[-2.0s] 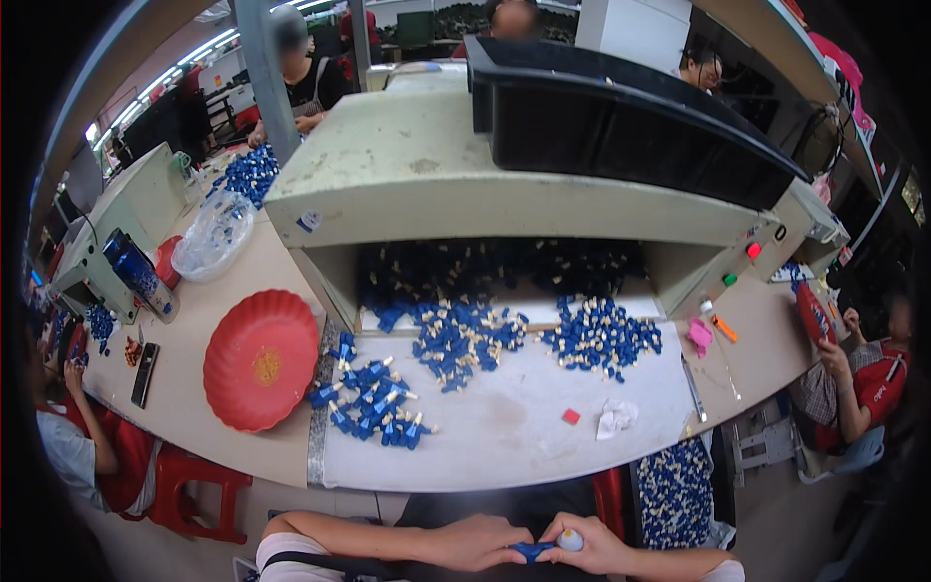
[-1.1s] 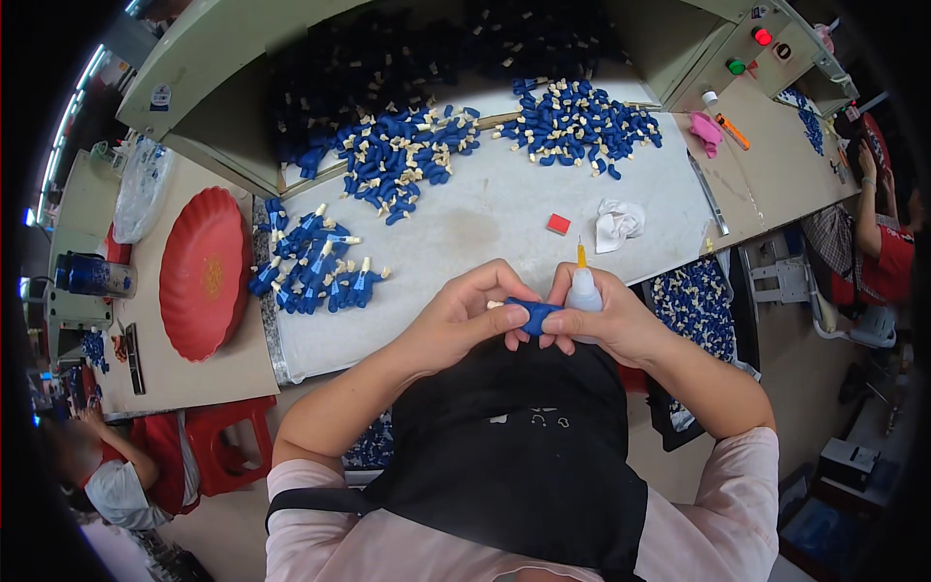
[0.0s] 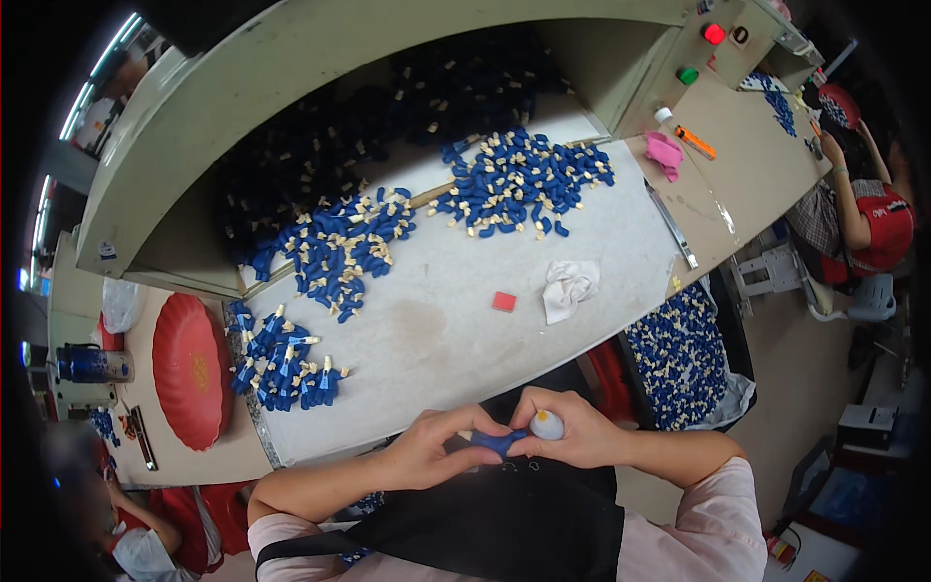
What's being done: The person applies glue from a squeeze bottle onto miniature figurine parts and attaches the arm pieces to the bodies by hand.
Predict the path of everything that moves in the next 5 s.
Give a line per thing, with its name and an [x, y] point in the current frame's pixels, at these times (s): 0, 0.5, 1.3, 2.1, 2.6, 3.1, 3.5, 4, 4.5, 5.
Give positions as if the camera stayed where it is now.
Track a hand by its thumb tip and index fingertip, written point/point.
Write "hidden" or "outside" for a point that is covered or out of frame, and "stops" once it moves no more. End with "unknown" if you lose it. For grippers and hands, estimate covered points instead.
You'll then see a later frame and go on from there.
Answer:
white squeeze glue bottle with yellow nozzle: [547, 425] [572, 396] [660, 270] [553, 335] [549, 349] [481, 398] [592, 331] [675, 227] [541, 338] [581, 399]
blue figurine body with cream neck: [496, 442] [500, 429] [643, 243] [625, 239] [625, 239] [625, 239] [625, 239] [633, 242] [474, 390] [440, 401]
blue figurine body with cream neck: hidden hidden hidden [449, 352] [423, 386] [435, 365] [413, 337] hidden hidden hidden
left hand: [494, 462]/[499, 434] [523, 443]/[536, 407] [370, 106]/[342, 85] [444, 358]/[453, 340] [422, 364]/[436, 352] [416, 363]/[432, 319] [429, 352]/[391, 294] [413, 164]/[409, 115] [461, 372]/[485, 362] [436, 390]/[463, 361]
right hand: [511, 456]/[522, 432] [540, 424]/[547, 402] [649, 268]/[657, 253] [530, 347]/[537, 317] [529, 361]/[538, 326] [473, 428]/[473, 386] [566, 338]/[597, 309] [642, 227]/[649, 212] [512, 363]/[509, 324] [545, 416]/[587, 365]

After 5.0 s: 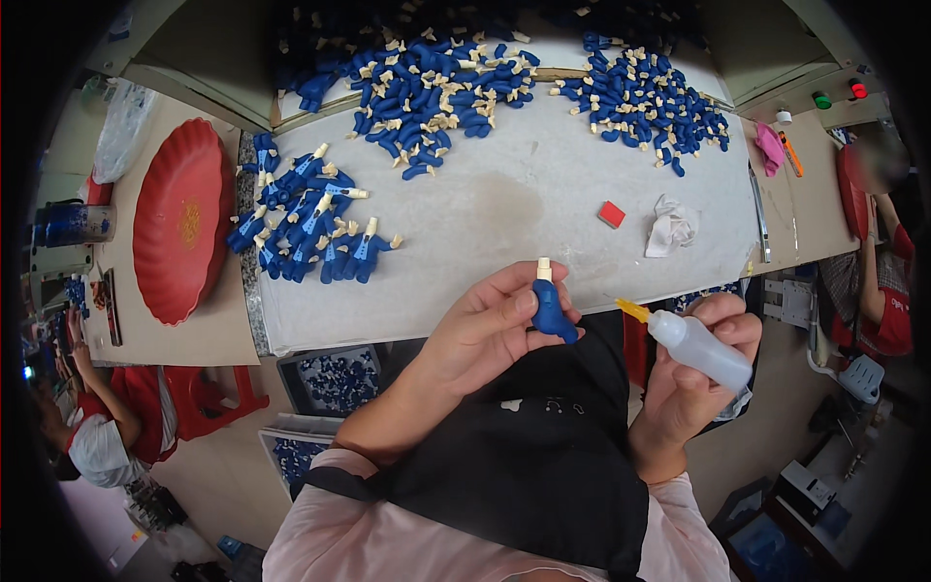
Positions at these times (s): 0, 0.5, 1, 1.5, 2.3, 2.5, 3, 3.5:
white squeeze glue bottle with yellow nozzle: [701, 351] [634, 398] [632, 393] [629, 389] [620, 388] [621, 382] [615, 385] hidden
right hand: [668, 359]/[707, 317] [582, 424]/[652, 388] [578, 419]/[649, 384] [574, 408]/[646, 379] [572, 402]/[637, 380] [572, 398]/[635, 373] [568, 402]/[629, 372] unknown

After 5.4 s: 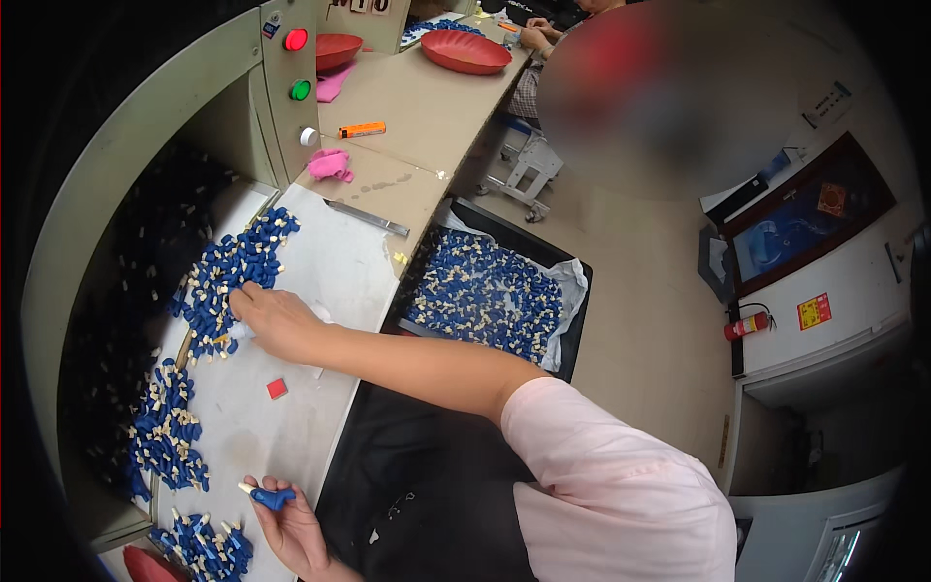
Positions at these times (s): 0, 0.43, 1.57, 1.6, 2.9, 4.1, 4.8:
white squeeze glue bottle with yellow nozzle: [240, 330] [258, 311] [322, 463] [321, 464] [339, 512] [356, 497] [353, 495]
blue figurine body with cream neck: [271, 498] [286, 493] [295, 487] [295, 487] [287, 488] [297, 493] [299, 493]
small blue figurine arm with cream hand: hidden hidden [290, 478] [290, 479] hidden [293, 506] [295, 506]
left hand: [253, 507]/[241, 473] [270, 503]/[265, 469] [278, 494]/[277, 464] [278, 495]/[277, 464] [288, 497]/[282, 468] [274, 507]/[279, 478] [276, 506]/[282, 478]
right hand: [259, 329]/[247, 315] [260, 321]/[251, 303] [303, 475]/[285, 473] [303, 477]/[285, 474] [316, 492]/[293, 493] [332, 488]/[307, 488] [330, 490]/[310, 486]

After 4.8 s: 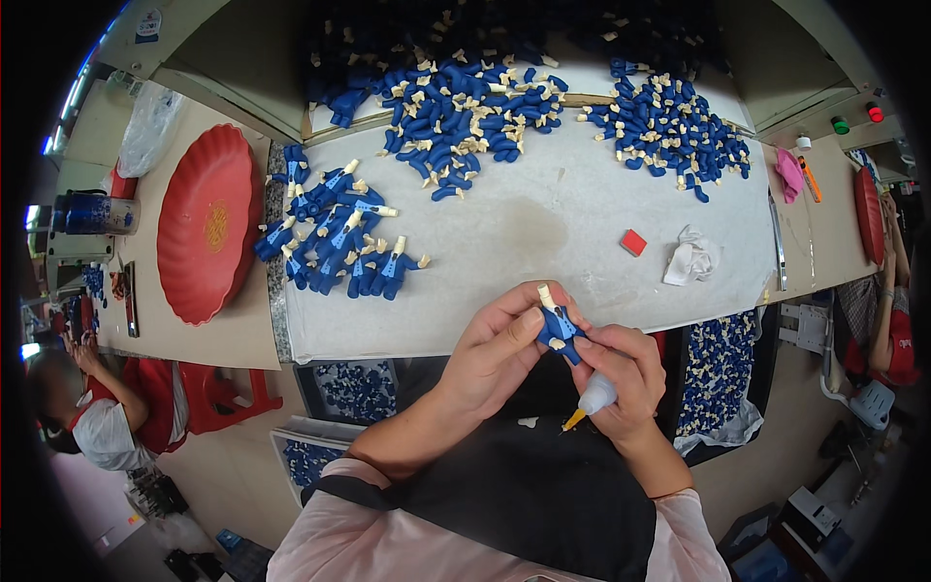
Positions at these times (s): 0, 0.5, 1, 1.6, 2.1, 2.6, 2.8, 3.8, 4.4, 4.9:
white squeeze glue bottle with yellow nozzle: [598, 391] [600, 387] [596, 391] [690, 393] [638, 409] [634, 409] [635, 407] [619, 405] [633, 397] [630, 394]
small blue figurine arm with cream hand: [547, 335] [548, 334] [554, 330] hidden hidden hidden hidden [539, 311] stops
left hand: [536, 313]/[566, 299] [538, 314]/[565, 300] [548, 311]/[578, 277] [551, 317]/[582, 289] [552, 327]/[584, 297] [553, 328]/[584, 298] [554, 329]/[586, 297] [553, 326]/[565, 290] [557, 327]/[571, 295] [557, 330]/[572, 295]
right hand: [572, 355]/[582, 340] [573, 353]/[582, 338] [584, 353]/[579, 345] [651, 407]/[707, 376] [589, 425]/[653, 404] [586, 425]/[651, 401] [587, 422]/[653, 401] [575, 418]/[630, 401] [589, 413]/[648, 385] [589, 409]/[645, 382]

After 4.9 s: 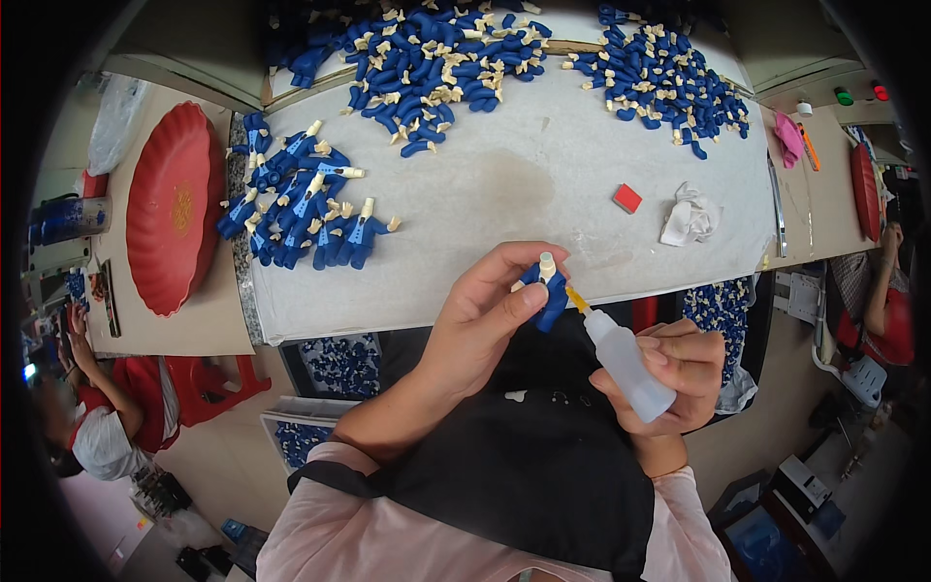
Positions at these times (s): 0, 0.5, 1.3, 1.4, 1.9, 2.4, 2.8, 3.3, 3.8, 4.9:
white squeeze glue bottle with yellow nozzle: [628, 367] [672, 239] [573, 26] [616, 53] [670, 305] [652, 338] [643, 347] [619, 363] [622, 365] [626, 309]
blue figurine body with cream neck: [551, 295] [512, 280] [499, 269] [499, 273] [556, 306] [560, 310] [558, 305] [553, 298] [559, 301] [562, 284]
small blue figurine arm with cream hand: [528, 275] hidden hidden hidden [610, 293] [591, 303] [585, 302] [575, 303] [582, 307] [585, 282]
left hand: [545, 295]/[559, 255] [496, 269]/[518, 229] [474, 258]/[502, 219] [477, 260]/[505, 223] [541, 301]/[554, 260] [552, 314]/[559, 272] [553, 313]/[561, 274] [551, 310]/[553, 276] [552, 314]/[546, 289] [555, 289]/[556, 266]
right hand: [583, 383]/[646, 353] [622, 252]/[671, 212] [556, 42]/[561, 23] [566, 74]/[565, 53] [599, 305]/[614, 278] [591, 321]/[604, 304] [585, 319]/[600, 302] [579, 317]/[594, 297] [582, 321]/[593, 297] [591, 303]/[593, 282]

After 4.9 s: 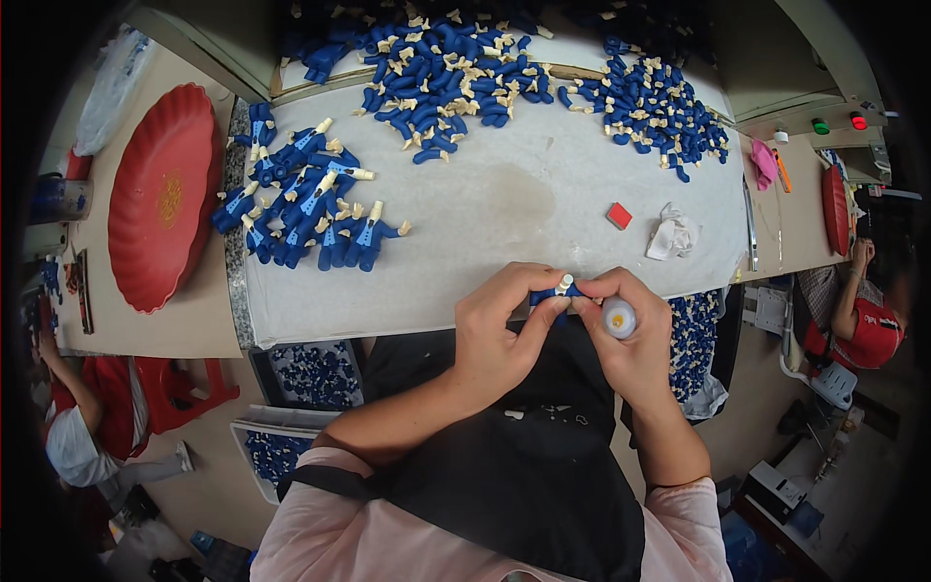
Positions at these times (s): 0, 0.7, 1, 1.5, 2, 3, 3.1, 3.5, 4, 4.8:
white squeeze glue bottle with yellow nozzle: [618, 317] [603, 322] [607, 303] [598, 284] [587, 329] [604, 330] [598, 325] [595, 322] [631, 318] [629, 316]
blue figurine body with cream neck: [560, 294] [534, 271] [541, 269] [533, 264] [536, 281] [530, 293] [529, 298] [526, 293] [425, 210] [366, 219]
small blue figurine arm with cream hand: [580, 292] [558, 282] [555, 271] [547, 262] [527, 252] [554, 286] [554, 287] [554, 285] [447, 202] hidden
left hand: [554, 298]/[557, 277] [524, 285]/[525, 273] [528, 281]/[526, 262] [526, 274]/[523, 251] [507, 261]/[518, 243] [524, 286]/[518, 262] [532, 294]/[525, 267] [529, 278]/[524, 244] [416, 238]/[415, 193] [396, 221]/[372, 181]
right hand: [585, 312]/[589, 292] [560, 291]/[567, 272] [560, 284]/[570, 268] [557, 275]/[562, 267] [522, 319]/[557, 256] [547, 314]/[573, 276] [548, 305]/[566, 278] [549, 309]/[567, 270] [592, 302]/[605, 275] [592, 302]/[607, 275]

